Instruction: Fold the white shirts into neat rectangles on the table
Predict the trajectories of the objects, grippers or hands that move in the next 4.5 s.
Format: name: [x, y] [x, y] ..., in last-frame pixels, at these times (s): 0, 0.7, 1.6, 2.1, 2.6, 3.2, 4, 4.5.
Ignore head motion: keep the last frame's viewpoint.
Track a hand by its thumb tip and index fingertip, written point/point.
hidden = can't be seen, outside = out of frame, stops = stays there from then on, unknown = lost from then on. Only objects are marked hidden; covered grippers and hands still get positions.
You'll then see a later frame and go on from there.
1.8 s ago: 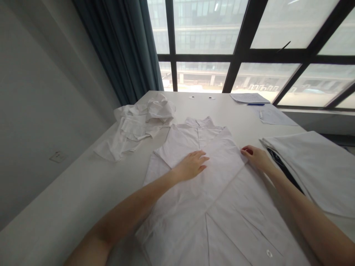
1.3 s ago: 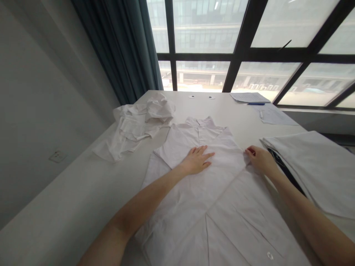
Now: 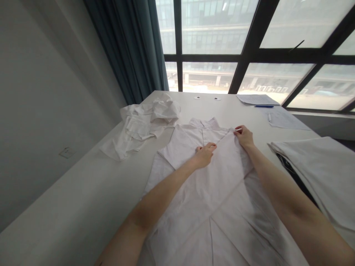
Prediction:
left hand: [211, 154]/[218, 148] [215, 156]/[216, 148] [217, 159]/[217, 148] [228, 146]/[234, 143] [237, 144]/[241, 146] [232, 135]/[235, 133] [230, 129]/[231, 124] [239, 150]/[241, 144]
right hand: [235, 132]/[235, 129] [226, 141]/[226, 135] [254, 155]/[256, 160] [249, 154]/[250, 159] [252, 153]/[251, 155] [251, 157]/[251, 157] [255, 154]/[253, 153] [251, 159]/[243, 155]

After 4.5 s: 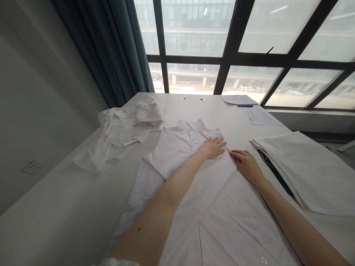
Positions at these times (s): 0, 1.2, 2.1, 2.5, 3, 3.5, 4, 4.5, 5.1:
left hand: [224, 150]/[227, 143] [202, 192]/[204, 172] [176, 140]/[172, 132] [174, 159]/[175, 153] [168, 191]/[165, 188] [167, 187]/[167, 190] [166, 187]/[169, 183] [167, 189]/[172, 185] [167, 189]/[173, 184]
right hand: [235, 158]/[228, 154] [213, 139]/[215, 133] [210, 141]/[211, 134] [241, 145]/[234, 140] [244, 162]/[236, 153] [239, 156]/[234, 150] [244, 158]/[236, 151] [246, 157]/[240, 150] [230, 138]/[228, 138]

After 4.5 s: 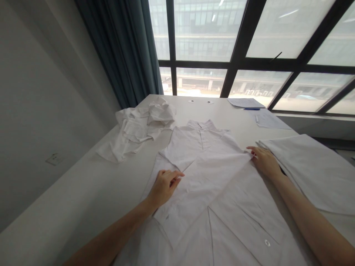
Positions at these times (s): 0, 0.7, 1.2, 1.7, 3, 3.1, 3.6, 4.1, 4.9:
white long-sleeved collared shirt: [213, 191] [213, 189] [213, 183] hidden [214, 184] [214, 184] [214, 184] [214, 186] [216, 190]
left hand: [179, 179]/[184, 177] [179, 179]/[184, 175] [183, 149]/[184, 140] [190, 140]/[188, 133] [210, 186]/[215, 174] [211, 194]/[217, 180] [208, 218]/[211, 192] [195, 207]/[199, 204] [189, 224]/[193, 209]
right hand: [252, 156]/[246, 149] [237, 139]/[235, 139] [234, 129]/[234, 129] unknown

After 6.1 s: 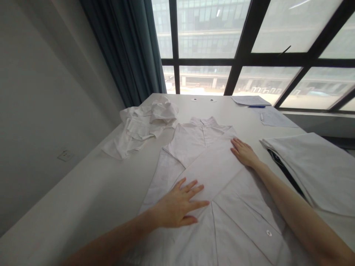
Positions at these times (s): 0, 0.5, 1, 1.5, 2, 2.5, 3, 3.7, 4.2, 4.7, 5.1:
white long-sleeved collared shirt: [216, 188] [216, 188] [216, 188] [216, 188] [216, 188] [216, 188] [216, 188] [214, 196] stops
left hand: [196, 221]/[208, 204] [193, 233]/[208, 213] [197, 190]/[202, 175] [199, 190]/[203, 173] [185, 160]/[187, 149] [176, 154]/[176, 143] [187, 195]/[191, 179] [165, 200]/[165, 200] [169, 203]/[170, 195] [166, 206]/[171, 195] [171, 209]/[183, 196]
right hand: [231, 148]/[229, 141] [231, 150]/[230, 142] [216, 150]/[214, 142] [220, 141]/[223, 135] [212, 185]/[206, 171] [227, 211]/[222, 188] [233, 210]/[223, 193] [219, 212]/[212, 208] [200, 222]/[197, 219] [202, 220]/[199, 221] [205, 207]/[198, 196]

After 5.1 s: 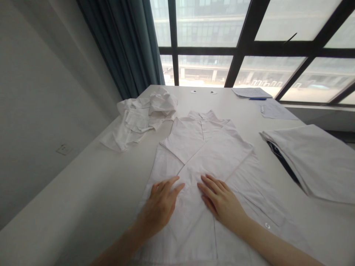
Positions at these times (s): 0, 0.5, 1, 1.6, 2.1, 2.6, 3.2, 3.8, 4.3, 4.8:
left hand: [172, 197]/[184, 185] [181, 209]/[196, 200] [182, 214]/[200, 208] [182, 218]/[199, 209] [185, 217]/[194, 194] [185, 219]/[195, 196] [184, 223]/[195, 198] [195, 175]/[199, 162] [200, 174]/[202, 160] [200, 131]/[196, 123]
right hand: [205, 195]/[198, 186] [207, 193]/[197, 179] [206, 164]/[199, 153] [224, 138]/[222, 132] [199, 166]/[193, 153] [216, 136]/[221, 128] [224, 127]/[230, 122] [211, 142]/[211, 135] [213, 144]/[213, 137] [205, 129]/[206, 123]

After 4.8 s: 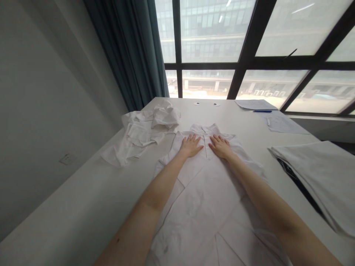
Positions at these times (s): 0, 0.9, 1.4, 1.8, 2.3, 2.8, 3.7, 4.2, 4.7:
left hand: [203, 146]/[200, 137] [193, 135]/[191, 131] [191, 132]/[194, 129] [194, 143]/[198, 138] [193, 142]/[199, 139] [197, 141]/[196, 135] [191, 141]/[191, 136] [203, 147]/[203, 140] [193, 139]/[190, 134]
right hand: [209, 143]/[210, 137] [215, 131]/[215, 129] [219, 133]/[216, 133] [223, 144]/[214, 139] [226, 142]/[218, 140] [219, 141]/[219, 135] [221, 142]/[218, 139] [211, 145]/[209, 139] [219, 140]/[219, 136]

